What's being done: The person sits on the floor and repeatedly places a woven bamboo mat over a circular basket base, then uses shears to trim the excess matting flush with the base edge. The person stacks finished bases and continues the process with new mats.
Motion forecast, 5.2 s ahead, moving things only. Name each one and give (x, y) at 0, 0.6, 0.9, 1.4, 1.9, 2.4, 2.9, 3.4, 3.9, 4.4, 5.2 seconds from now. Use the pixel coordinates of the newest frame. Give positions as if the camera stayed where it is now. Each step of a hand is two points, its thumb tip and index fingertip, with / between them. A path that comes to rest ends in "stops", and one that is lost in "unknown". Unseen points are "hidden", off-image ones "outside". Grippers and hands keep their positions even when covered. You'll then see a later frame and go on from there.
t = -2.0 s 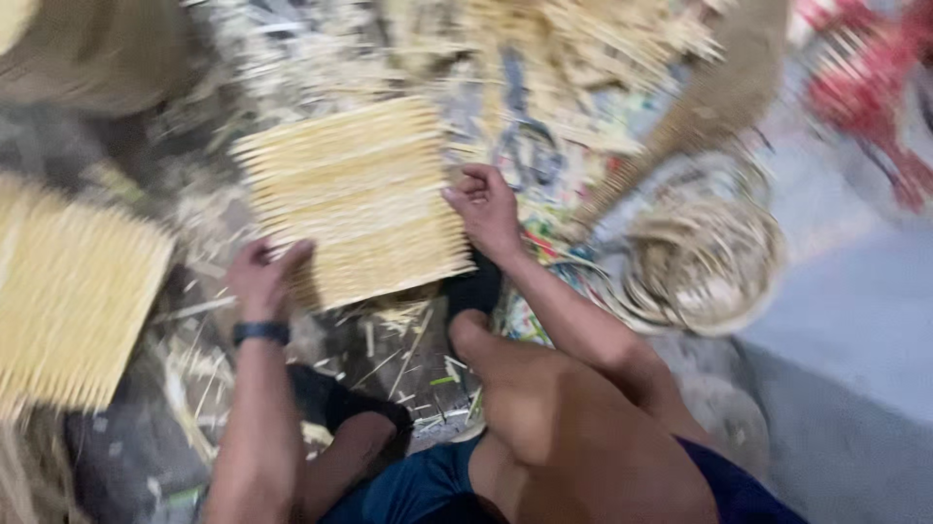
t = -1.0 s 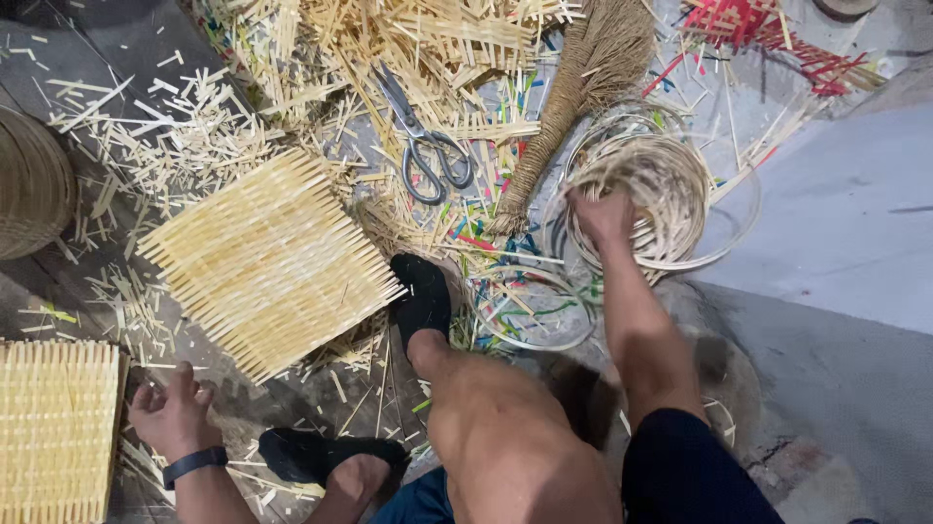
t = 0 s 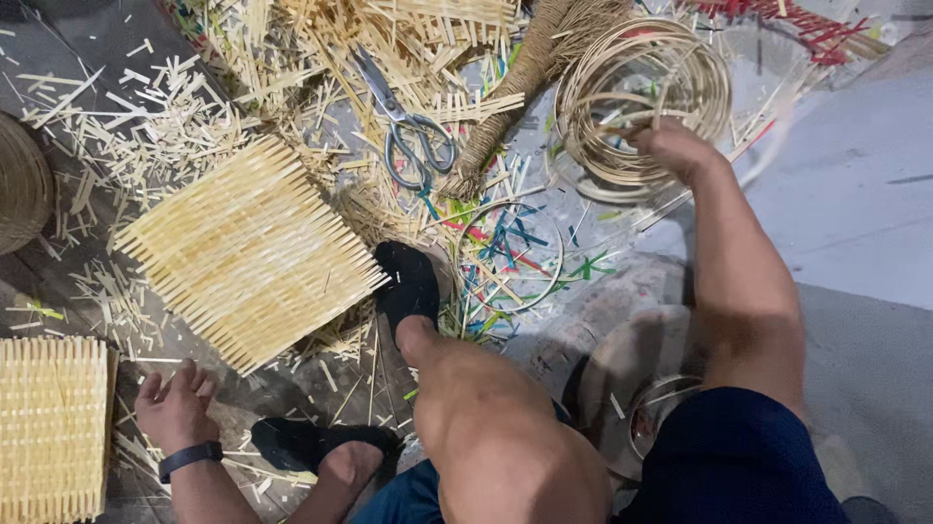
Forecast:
woven bamboo mat: (251, 253) (251, 253) (251, 253) (251, 253) (251, 253) (251, 253) (251, 253) (251, 253) (251, 253) (251, 253) (279, 253)
thin bamboo hoop: (722, 124) (806, 65) (523, 143) (114, 326) (202, 330) (144, 305) (252, 267) (258, 259) (284, 254) (287, 259) (287, 262)
left hand: (189, 368)/(157, 375) (141, 345)/(102, 348) (340, 275)/(394, 260) outside (20, 357)/(69, 351) (4, 369)/(51, 346) (150, 295)/(161, 296) (193, 295)/(180, 293) (220, 287)/(205, 284) (222, 301)/(211, 296) (196, 224)/(201, 214)
right hand: (631, 147)/(620, 138) (691, 102)/(700, 128) (471, 168)/(446, 145) (203, 184)/(196, 230) (213, 192)/(253, 249) (256, 231)/(292, 289) (304, 211)/(310, 203) (311, 213)/(310, 201) (333, 210)/(335, 200) (333, 211)/(336, 205) (295, 368)/(243, 322)

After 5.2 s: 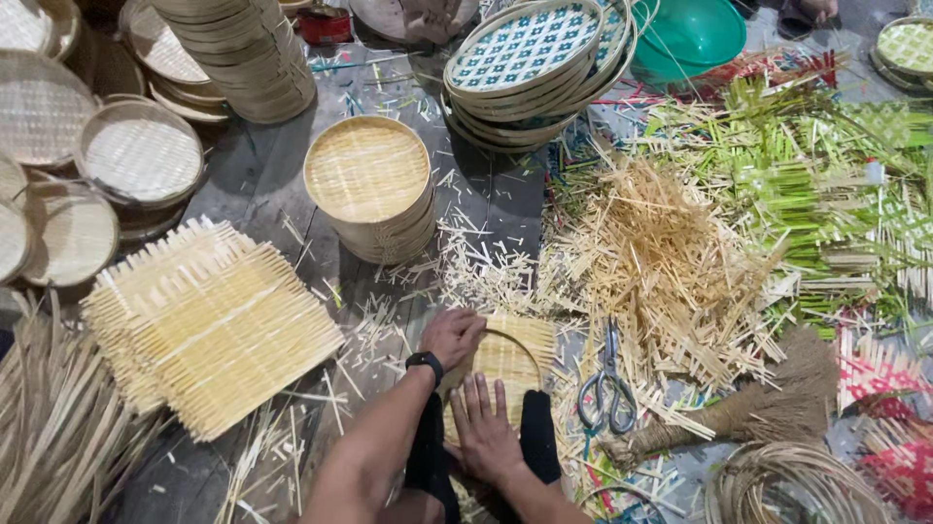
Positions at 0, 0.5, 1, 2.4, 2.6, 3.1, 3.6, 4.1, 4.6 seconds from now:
woven bamboo mat: (504, 370) (498, 372) (478, 408) (464, 384) (465, 390) (471, 377) (468, 391) stops
thin bamboo hoop: (499, 378) (493, 381) (479, 401) hidden hidden hidden hidden hidden hidden
metal shears: (606, 380) (606, 380) (606, 380) (606, 380) (602, 379) (589, 386) (533, 383) (540, 391) (532, 371)
left hand: (483, 323)/(482, 321) (482, 321)/(482, 319) (473, 336)/(473, 341) (421, 444)/(439, 424) (461, 413)/(432, 373) (477, 398)/(477, 351) (479, 406)/(481, 358) (501, 388)/(458, 358) (506, 407)/(476, 359)
right hand: (446, 445)/(456, 388) (445, 441)/(451, 391) (487, 339)/(487, 341) (603, 413)/(612, 415) (585, 414)/(607, 406) (586, 426)/(601, 434) (519, 418)/(521, 430) (543, 420)/(565, 403) (546, 403)/(568, 387)

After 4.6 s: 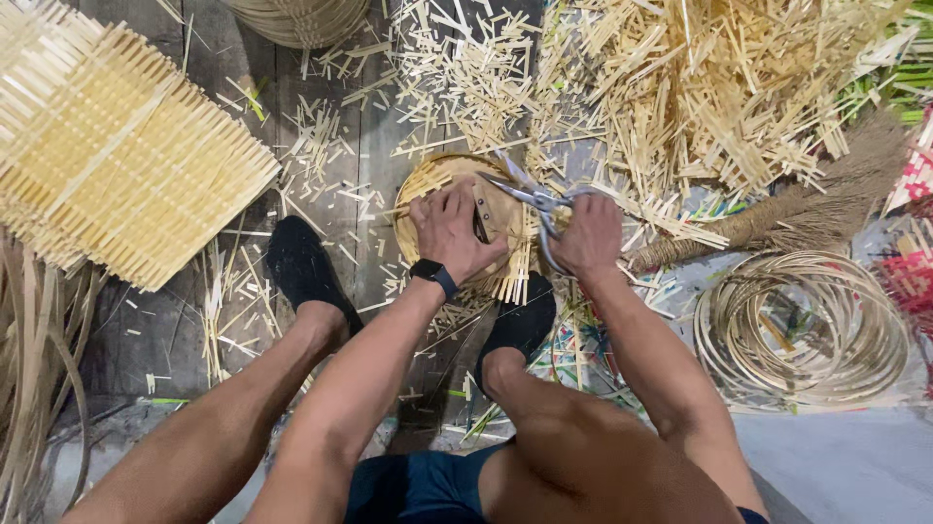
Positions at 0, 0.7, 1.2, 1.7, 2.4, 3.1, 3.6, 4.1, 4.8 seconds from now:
woven bamboo mat: (461, 223) (456, 224) (465, 224) (466, 232) (456, 226) (454, 236) (459, 236) (455, 239) (453, 250)
round wooden mold with handle: (461, 218) (462, 225) (466, 227) (468, 235) (456, 226) (456, 241) (459, 236) (456, 239) (454, 250)
metal shears: (539, 202) (560, 206) (556, 198) (540, 193) (556, 202) (531, 208) (554, 212) (545, 218) (538, 222)
left hand: (503, 239)/(465, 179) (492, 256)/(459, 183) (477, 265)/(473, 182) (459, 271)/(490, 197) (466, 257)/(467, 183) (462, 269)/(487, 208) (472, 267)/(455, 191) (457, 282)/(480, 206) (450, 290)/(497, 241)
right hand: (551, 224)/(581, 205) (571, 217)/(591, 207) (571, 210)/(591, 197) (555, 219)/(580, 188) (567, 211)/(585, 195) (543, 226)/(562, 204) (556, 230)/(582, 215) stops

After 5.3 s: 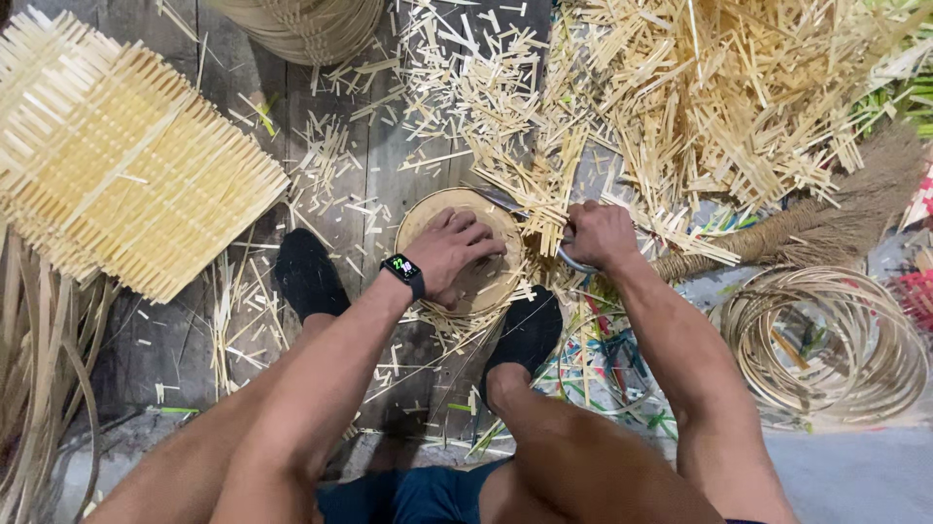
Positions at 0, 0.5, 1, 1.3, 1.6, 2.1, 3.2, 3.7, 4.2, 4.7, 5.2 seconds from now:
woven bamboo mat: (459, 252) (469, 253) (470, 254) (465, 252) (459, 245) (464, 246) (469, 264) (465, 265) (468, 252) (462, 233) (495, 227)
round wooden mold with handle: (461, 252) (470, 253) (469, 255) (467, 252) (460, 246) (465, 247) (468, 268) (465, 267) (468, 255) (469, 241) (499, 260)
metal shears: (547, 223) (562, 217) (560, 218) (620, 208) (634, 268) (658, 187) (632, 209) stops
left hand: (441, 299)/(500, 248) (476, 272)/(518, 254) (481, 270)/(512, 258) (481, 273)/(506, 244) (477, 287)/(480, 215) (482, 241)/(435, 202) (424, 194)/(419, 195) (418, 231)/(410, 226) (436, 293)/(443, 279) (426, 272)/(427, 255) (485, 227)/(482, 203)
right hand: (574, 234)/(579, 224) (573, 241)/(584, 212) (584, 236)/(586, 226) (601, 217)/(610, 219) (623, 298)/(627, 301) (648, 216)/(667, 222) (521, 264)/(527, 265) (522, 262)/(525, 261) (519, 275)/(516, 284) (519, 258)/(534, 239) (476, 277)/(517, 229)

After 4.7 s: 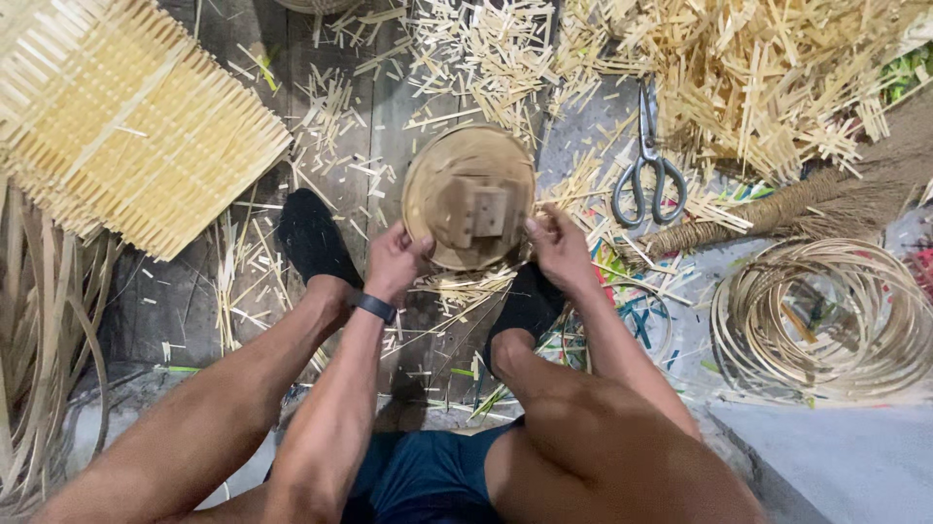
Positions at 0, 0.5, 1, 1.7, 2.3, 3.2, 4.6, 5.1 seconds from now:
woven bamboo mat: (468, 196) (505, 183) (434, 172) (457, 168) outside outside hidden hidden
round wooden mold with handle: (475, 205) (506, 222) (567, 206) (654, 213) (652, 212) (624, 196) hidden hidden
woven bamboo mat: (149, 131) (149, 131) (149, 131) (149, 131) (149, 131) (149, 131) (406, 178) (469, 188)
left hand: (431, 236)/(432, 220) (495, 181)/(492, 158) (356, 137)/(379, 144) (412, 239)/(438, 219) outside (434, 86)/(412, 34) (413, 260)/(433, 222) (409, 197)/(402, 182)
right hand: (526, 222)/(542, 204) (482, 239)/(526, 192) (572, 236)/(614, 174) (629, 216)/(706, 177) (628, 218)/(705, 181) (642, 201)/(654, 171) (594, 191)/(550, 200) (541, 219)/(555, 218)

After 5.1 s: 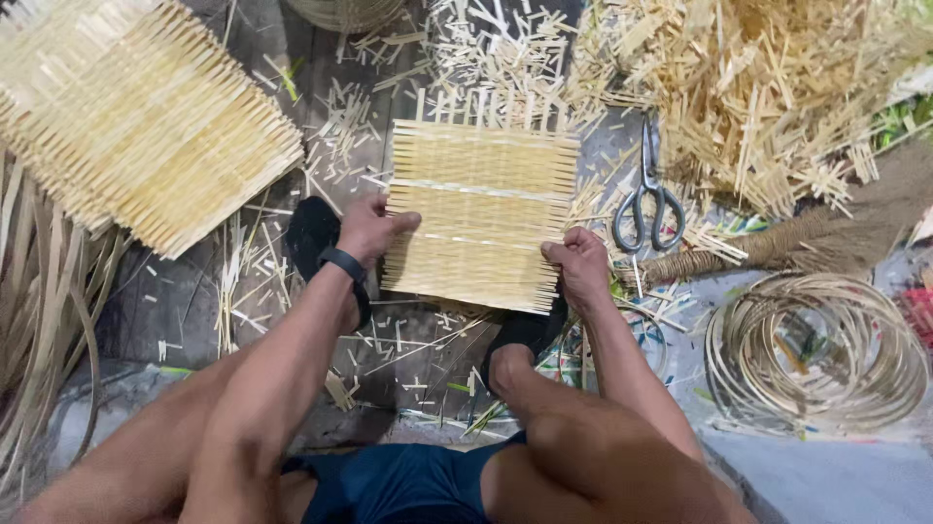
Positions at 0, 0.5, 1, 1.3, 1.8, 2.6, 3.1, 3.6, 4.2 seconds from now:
woven bamboo mat: (478, 214) (485, 197) stops
thin bamboo hoop: (618, 346) (645, 339) (692, 374) (697, 365) (540, 260) (472, 208) (472, 191) (469, 205) (481, 202)
left hand: (419, 219)/(413, 205) (416, 208)/(394, 181) (409, 158)/(379, 135) (626, 212)/(626, 225) (421, 131)/(428, 168) (408, 182)/(405, 173) (409, 173)/(410, 159) (417, 182)/(412, 171) (415, 183)/(410, 173)
right hand: (546, 247)/(560, 246) (673, 275)/(681, 273) (753, 327)/(756, 318) (684, 239)/(699, 215) (713, 129)/(672, 160) (553, 195)/(556, 181) (549, 184)/(556, 172) (554, 193)/(559, 188) (556, 194)/(558, 188)

